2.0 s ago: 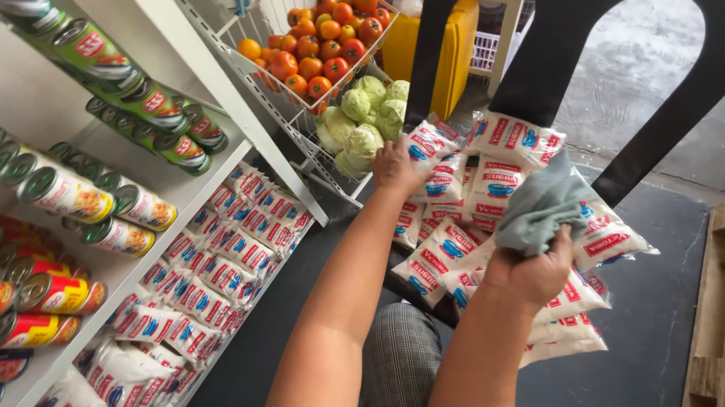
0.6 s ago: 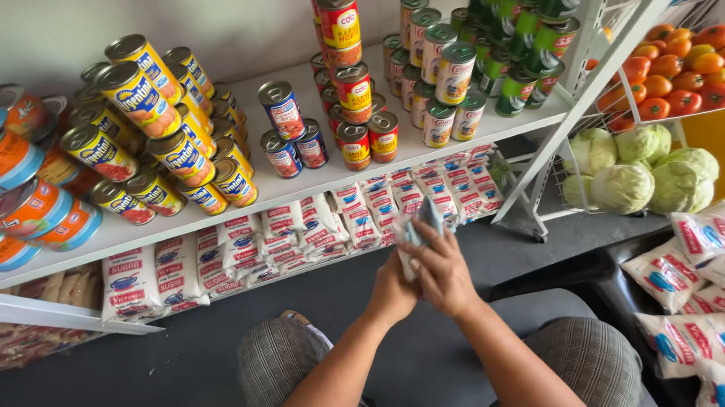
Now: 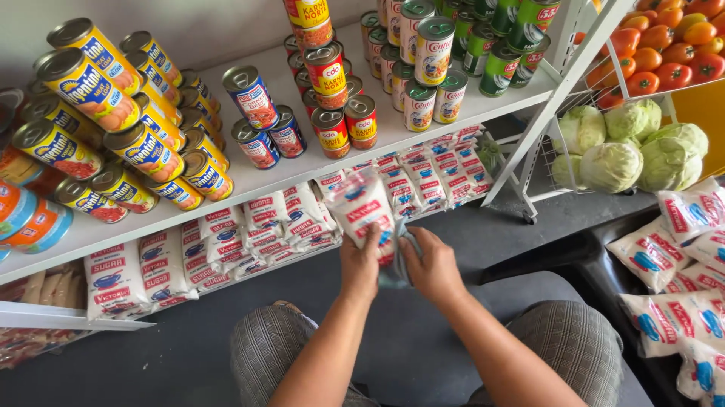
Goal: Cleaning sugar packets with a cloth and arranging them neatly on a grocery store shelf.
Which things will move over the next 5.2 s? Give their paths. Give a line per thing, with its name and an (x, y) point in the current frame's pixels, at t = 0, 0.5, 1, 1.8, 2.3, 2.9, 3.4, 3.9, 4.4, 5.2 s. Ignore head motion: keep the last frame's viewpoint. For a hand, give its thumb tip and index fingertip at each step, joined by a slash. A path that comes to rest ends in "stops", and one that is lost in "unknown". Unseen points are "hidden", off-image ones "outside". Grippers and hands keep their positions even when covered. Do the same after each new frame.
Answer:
light blue-grey cloth: (399, 258) (415, 275) (422, 255) (386, 310) (401, 310) (424, 276) (401, 284) (377, 226) (388, 239) (676, 253)
white sugar packet with red and blue label: (365, 215) (386, 249) (380, 246) (357, 231) (361, 235) (420, 256) (386, 250) (358, 209) (362, 209) hidden
left hand: (379, 223)/(374, 222) (379, 233)/(380, 233) (360, 237)/(362, 237) (354, 229)/(372, 211) (354, 229)/(373, 214) (416, 270)/(405, 243) (377, 246)/(371, 242) (366, 203)/(359, 195) (387, 205)/(375, 193) (625, 231)/(627, 217)
right hand: (400, 244)/(402, 233) (391, 270)/(399, 265) (425, 235)/(418, 243) (381, 312)/(364, 255) (394, 313)/(371, 268) (443, 216)/(436, 218) (399, 266)/(400, 264) (370, 208)/(378, 209) (388, 228)/(399, 228) (674, 240)/(681, 228)

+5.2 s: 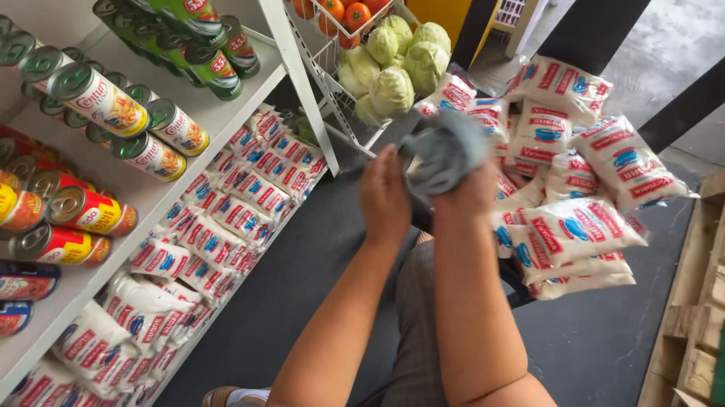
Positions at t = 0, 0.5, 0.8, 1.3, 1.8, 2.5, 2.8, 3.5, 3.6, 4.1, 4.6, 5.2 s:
light blue-grey cloth: (444, 155) (503, 150) (505, 150) (285, 214) (234, 261) (199, 312) (225, 310) (203, 343) (229, 331) (281, 277) (250, 352) (293, 319)
white sugar packet with red and blue label: hidden hidden hidden (280, 268) (201, 327) (173, 318) (139, 333) (214, 317) (221, 315) (218, 316) (201, 326) (247, 301)
left hand: (395, 164)/(394, 148) (446, 189)/(438, 184) (448, 192)/(437, 166) (303, 273)/(260, 251) (235, 318)/(207, 307) (191, 316)/(187, 304) (138, 344)/(148, 323) (194, 311)/(225, 284) (199, 309)/(224, 294) (174, 316)/(197, 294) (156, 329)/(153, 302) (229, 284)/(230, 289)
right hand: (435, 147)/(436, 132) (450, 148)/(453, 132) (448, 160)/(453, 140) (285, 224)/(286, 207) (239, 256)/(237, 248) (219, 339)/(191, 315) (240, 303)/(223, 292) (201, 347)/(172, 325) (217, 311)/(204, 292) (283, 270)/(268, 262) (240, 379)/(206, 300) (269, 315)/(273, 303)

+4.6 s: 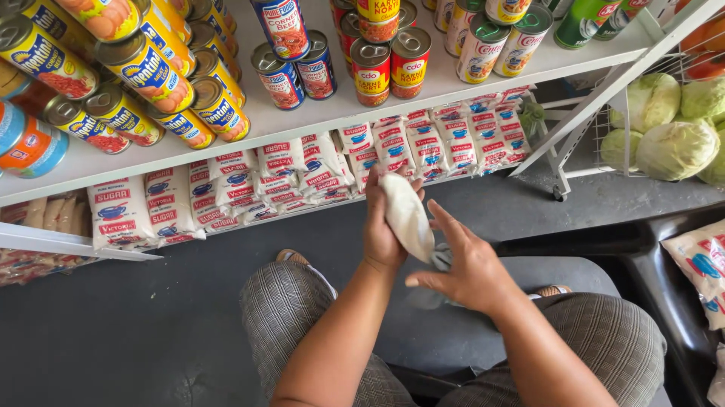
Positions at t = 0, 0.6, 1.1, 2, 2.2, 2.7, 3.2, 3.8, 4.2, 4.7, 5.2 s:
light blue-grey cloth: (436, 271) (433, 266) (437, 193) (474, 179) (537, 195) (562, 203) (551, 183) (463, 199) (406, 210) (423, 213) (430, 243)
white sugar packet with red and blue label: (407, 217) (408, 220) (434, 159) (476, 139) hidden hidden hidden hidden hidden hidden hidden
white sugar packet with red and blue label: outside outside outside outside outside outside outside (439, 239) (413, 241) (395, 207) (396, 204)
left hand: (375, 190)/(376, 166) (399, 195)/(388, 197) (429, 149)/(415, 149) (473, 145)/(468, 116) outside outside outside (456, 259)/(449, 214) (440, 238)/(431, 219) (411, 205)/(404, 195) (377, 188)/(380, 185)
right hand: (411, 284)/(433, 202) (421, 246)/(423, 238) (442, 170)/(444, 174) (508, 161)/(499, 172) (585, 188)/(562, 187) (631, 198)/(584, 196) (561, 207)/(581, 193) (444, 211)/(457, 205) (422, 236)/(425, 202) (407, 238)/(408, 217) (416, 217)/(419, 222)

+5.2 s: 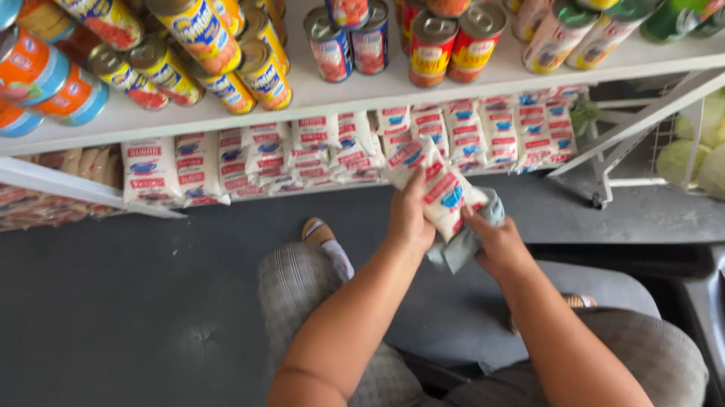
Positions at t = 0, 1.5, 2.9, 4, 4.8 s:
light blue-grey cloth: (470, 235) (491, 184) outside (577, 257) (547, 273)
white sugar packet with red and blue label: (436, 189) (501, 156) hidden hidden hidden
white sugar packet with red and blue label: hidden hidden outside (528, 312) (499, 217)
left hand: (417, 170)/(419, 167) (519, 152)/(515, 133) outside (519, 304)/(524, 279) (495, 234)/(484, 199)
right hand: (459, 206)/(461, 211) (487, 162)/(490, 167) outside (523, 253)/(531, 229) (542, 251)/(533, 213)

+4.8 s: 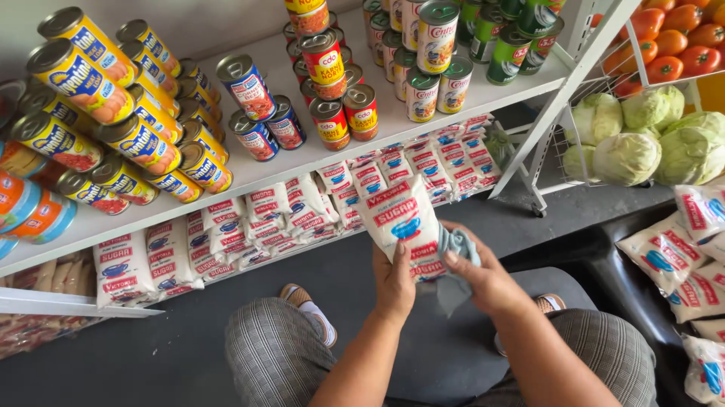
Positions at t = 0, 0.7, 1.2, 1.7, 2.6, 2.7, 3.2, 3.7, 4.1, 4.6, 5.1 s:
light blue-grey cloth: (455, 266) (468, 285) (475, 207) (454, 204) outside outside outside outside (425, 247) (403, 242) (434, 264)
white sugar packet with red and blue label: (404, 228) (424, 235) (450, 173) (445, 161) hidden hidden hidden hidden hidden hidden hidden
white sugar packet with red and blue label: outside outside outside outside outside outside outside hidden (479, 322) (384, 266) (397, 285)
left hand: (407, 243)/(397, 218) (426, 232)/(400, 220) (448, 178)/(428, 165) (460, 174)/(456, 160) outside outside outside outside/(675, 400) (449, 298)/(440, 250) (388, 272)/(371, 232) (378, 268)/(367, 225)
right hand: (443, 248)/(435, 220) (451, 256)/(446, 242) (459, 182)/(466, 175) (452, 183)/(453, 175) outside outside outside outside (422, 277)/(433, 219) (409, 288)/(403, 233) (441, 255)/(428, 225)

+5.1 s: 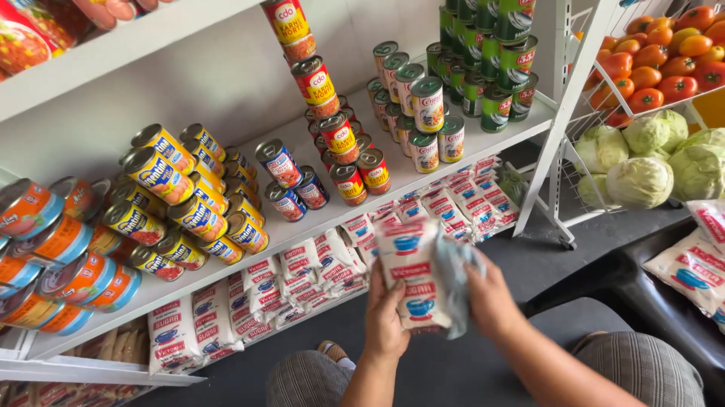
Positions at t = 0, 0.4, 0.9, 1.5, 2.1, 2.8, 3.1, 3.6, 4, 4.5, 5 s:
light blue-grey cloth: (455, 280) (449, 283) (447, 313) (450, 295) (507, 217) (501, 212) (501, 211) (497, 206) (500, 215) (542, 186) outside
white sugar packet with red and blue label: (412, 275) (425, 279) (412, 266) (416, 267) (480, 198) (491, 188) (494, 185) (485, 187) (492, 184) hidden hidden
left hand: (404, 287)/(390, 251) (405, 280)/(415, 267) (405, 271)/(393, 270) (415, 265)/(401, 265) (486, 214)/(469, 206) (492, 191)/(502, 177) (497, 196)/(495, 177) (492, 200)/(486, 182) (487, 202)/(483, 189) (526, 204)/(541, 199) outside
right hand: (460, 271)/(446, 245) (450, 275)/(432, 275) (443, 289)/(439, 283) (436, 287)/(439, 273) (502, 215)/(513, 206) (500, 209)/(514, 210) (497, 211)/(512, 218) (492, 213)/(501, 204) (500, 220)/(513, 215) (536, 195)/(540, 182) outside

